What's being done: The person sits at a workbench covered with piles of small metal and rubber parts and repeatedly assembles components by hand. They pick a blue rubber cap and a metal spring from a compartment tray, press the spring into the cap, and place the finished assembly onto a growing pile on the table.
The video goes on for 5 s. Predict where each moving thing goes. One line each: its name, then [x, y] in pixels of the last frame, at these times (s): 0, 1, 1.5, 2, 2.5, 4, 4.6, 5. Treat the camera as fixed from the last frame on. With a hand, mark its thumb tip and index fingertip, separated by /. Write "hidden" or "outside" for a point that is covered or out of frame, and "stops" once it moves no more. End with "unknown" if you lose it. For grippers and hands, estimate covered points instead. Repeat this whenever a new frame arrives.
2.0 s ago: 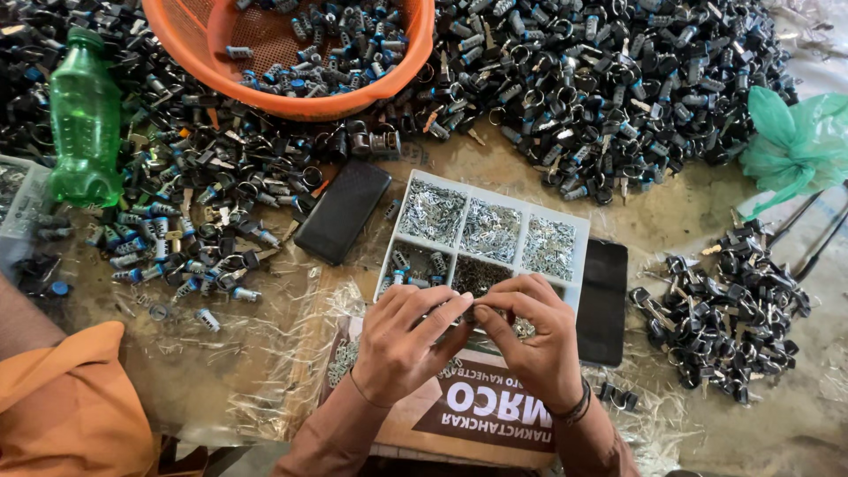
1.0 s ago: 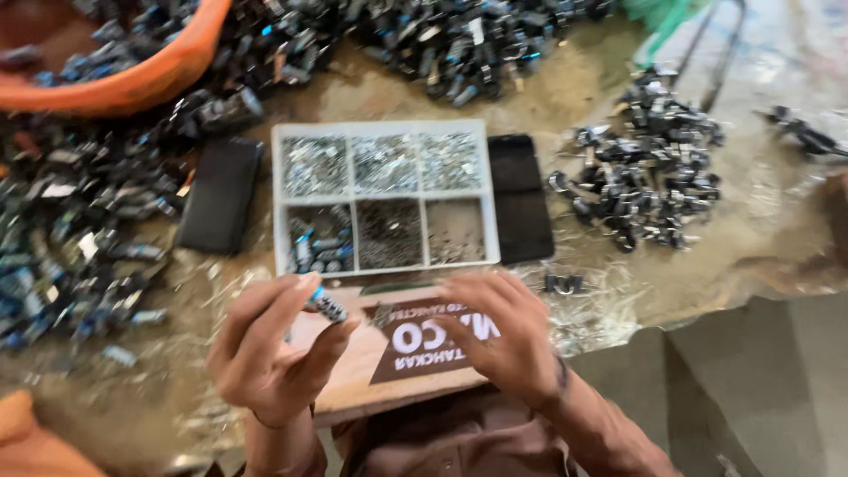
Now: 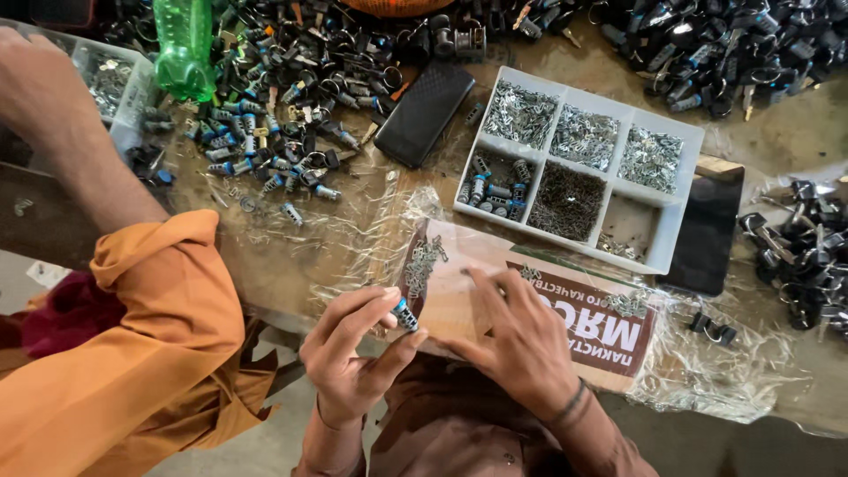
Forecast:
grey lock cylinder with blue ring: [404, 314] [557, 398] [587, 403] [579, 404] [593, 413] [573, 380] [588, 329] [585, 323]
left hand: [420, 330]/[392, 297] [561, 420]/[557, 371] [588, 428]/[589, 377] [577, 423]/[590, 386] [597, 431]/[606, 395] [583, 394]/[581, 368] [553, 361]/[545, 348] [556, 356]/[550, 344]
right hand: [441, 341]/[472, 264] [550, 429]/[554, 418] [611, 395]/[624, 392] [582, 411]/[595, 399] [605, 411]/[599, 399] [577, 392]/[599, 393] [581, 328]/[606, 364] [579, 331]/[603, 359]

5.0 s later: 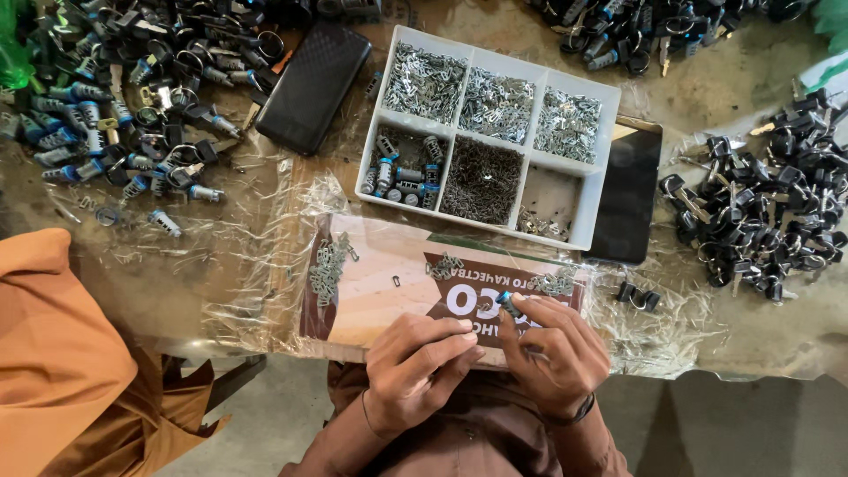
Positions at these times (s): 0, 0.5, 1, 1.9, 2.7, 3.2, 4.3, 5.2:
grey lock cylinder with blue ring: [510, 305] [497, 334] [370, 303] [428, 302] [446, 306] [453, 313] [300, 308] [420, 326]
left hand: [479, 346]/[469, 337] [494, 344]/[500, 312] [381, 314]/[358, 279] [435, 315]/[415, 282] [448, 318]/[439, 284] [452, 324]/[449, 289] [324, 318]/[281, 296] [423, 340]/[406, 310]
right hand: [505, 314]/[529, 341] [505, 342]/[530, 348] [472, 321]/[481, 307] [488, 155]/[497, 152] [461, 311]/[462, 297] [467, 307]/[465, 297] [369, 344]/[391, 286] [476, 373]/[503, 333]

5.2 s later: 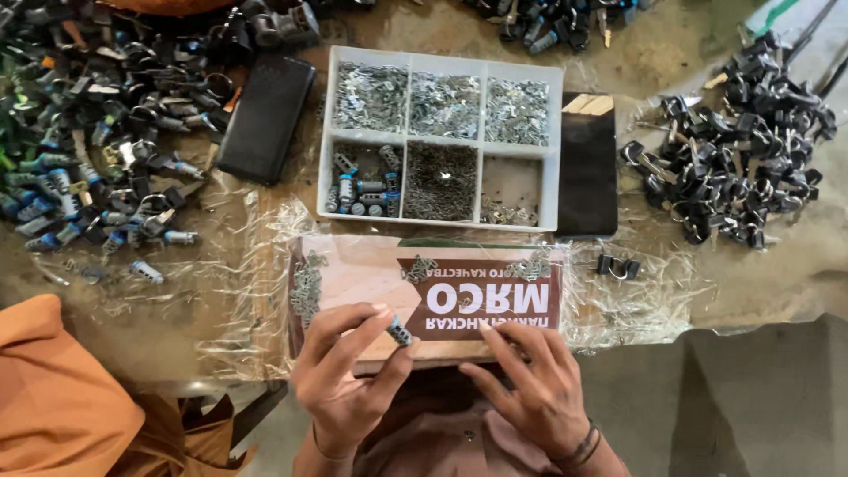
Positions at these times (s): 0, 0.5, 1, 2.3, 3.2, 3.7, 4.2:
grey lock cylinder with blue ring: [399, 331] [459, 364] [487, 377] [476, 359] [491, 368] [498, 378] [499, 378]
left hand: [405, 344]/[382, 318] [465, 375]/[452, 340] [489, 391]/[484, 355] [479, 375]/[468, 343] [496, 382]/[485, 348] [501, 397]/[492, 357] [498, 395]/[497, 355]
right hand: [469, 368]/[488, 325] [503, 385]/[498, 374] [519, 382]/[518, 372] [470, 330]/[505, 279] [515, 386]/[517, 371] [519, 380]/[520, 373] [510, 377]/[516, 369]

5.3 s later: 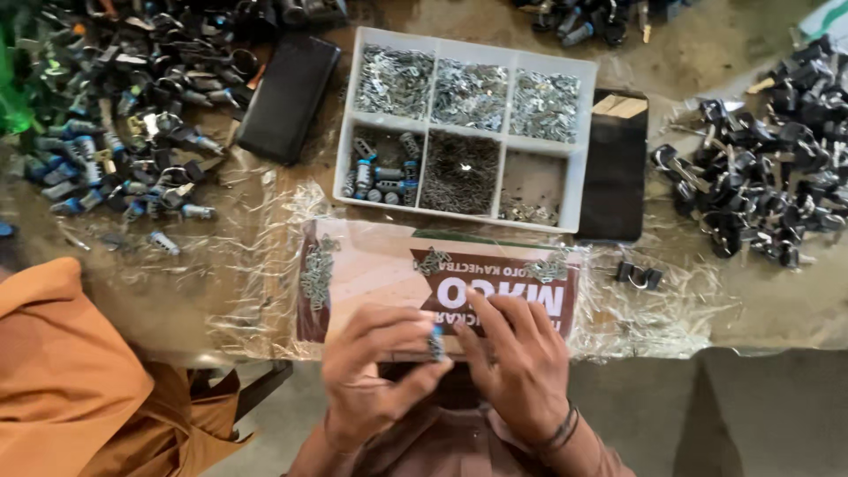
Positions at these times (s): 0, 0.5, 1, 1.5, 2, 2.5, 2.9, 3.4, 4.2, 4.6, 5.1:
grey lock cylinder with blue ring: [436, 342] [439, 336] [465, 368] [483, 366] [489, 361] [419, 348] [479, 370] [478, 366] [479, 378] [308, 350] [358, 332]
left hand: [443, 362]/[427, 327] [444, 354]/[428, 320] [471, 390]/[459, 347] [486, 385]/[476, 345] [486, 382]/[483, 349] [429, 364]/[412, 332] [480, 398]/[475, 349] [476, 388]/[470, 348] [478, 396]/[472, 357] [328, 363]/[293, 333] [369, 350]/[343, 315]
right hand: [463, 329]/[476, 295] [493, 363]/[488, 345] [480, 401]/[480, 389] [513, 383]/[513, 374] [504, 372]/[501, 349] [469, 368]/[473, 332] [491, 403]/[492, 393] [509, 377]/[509, 368] [494, 372]/[494, 353] [352, 305]/[357, 244] [375, 319]/[369, 251]

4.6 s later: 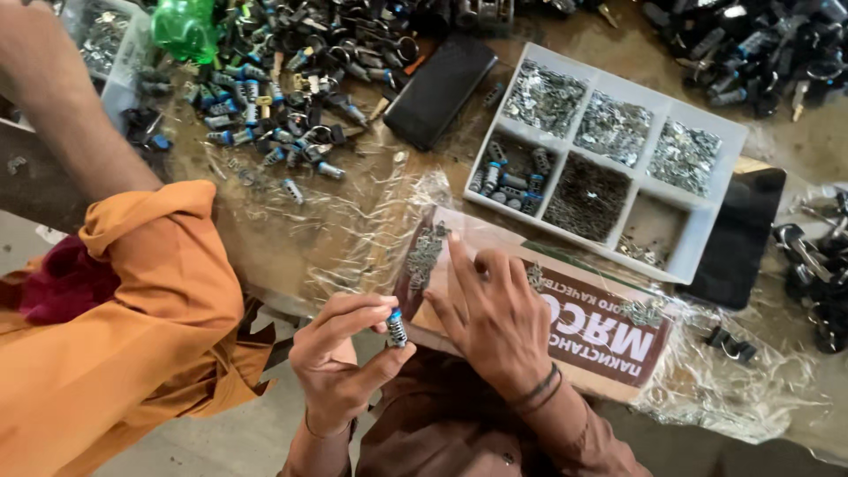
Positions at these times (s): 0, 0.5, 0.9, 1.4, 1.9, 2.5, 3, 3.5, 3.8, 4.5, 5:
grey lock cylinder with blue ring: [396, 329] [444, 326] [451, 330] [511, 361] [522, 363] [401, 315] [490, 345] [515, 369] [522, 368] [554, 367] [573, 372]
pair of black-headed keys on a ring: [730, 344] [730, 344] [730, 344] [730, 344] [730, 344] [730, 344] [730, 344] [730, 344] [730, 344] [738, 354] [610, 388]
left hand: [409, 346]/[389, 309] [447, 345]/[435, 306] [457, 350]/[445, 312] [510, 385]/[506, 340] [520, 381]/[521, 344] [413, 334]/[392, 301] [490, 366]/[480, 327] [517, 388]/[514, 347] [519, 380]/[527, 346] [543, 375]/[559, 353] [566, 375]/[578, 361]
right hand: [435, 299]/[457, 244] [449, 318]/[465, 253] [514, 381]/[507, 354] [537, 370]/[546, 366] [531, 374]/[540, 367] [433, 284]/[450, 241] [509, 379]/[525, 372] [535, 372]/[541, 367] [537, 379]/[540, 357] [708, 361]/[739, 345] [599, 396]/[611, 377]

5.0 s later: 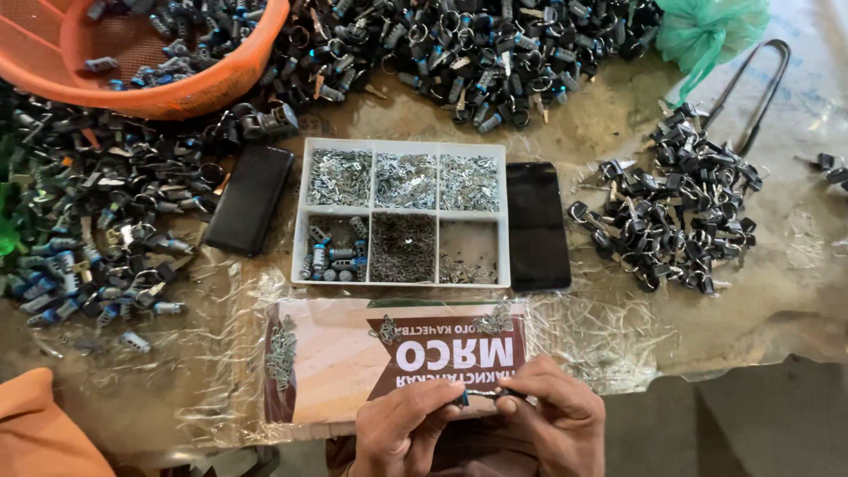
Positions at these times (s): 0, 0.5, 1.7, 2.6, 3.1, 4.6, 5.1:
pair of black-headed keys on a ring: [504, 394] [469, 406] hidden hidden hidden hidden hidden
left hand: [454, 402]/[455, 386] [438, 417]/[444, 404] [325, 266]/[327, 243] [366, 259]/[355, 252] [364, 258]/[365, 246] [332, 240]/[337, 211] [343, 243]/[350, 225]
right hand: [501, 405]/[503, 383] [467, 411]/[469, 391] [452, 231]/[461, 204] [408, 312]/[409, 300] [394, 308]/[398, 294] [370, 220]/[376, 195] [371, 237]/[381, 210]

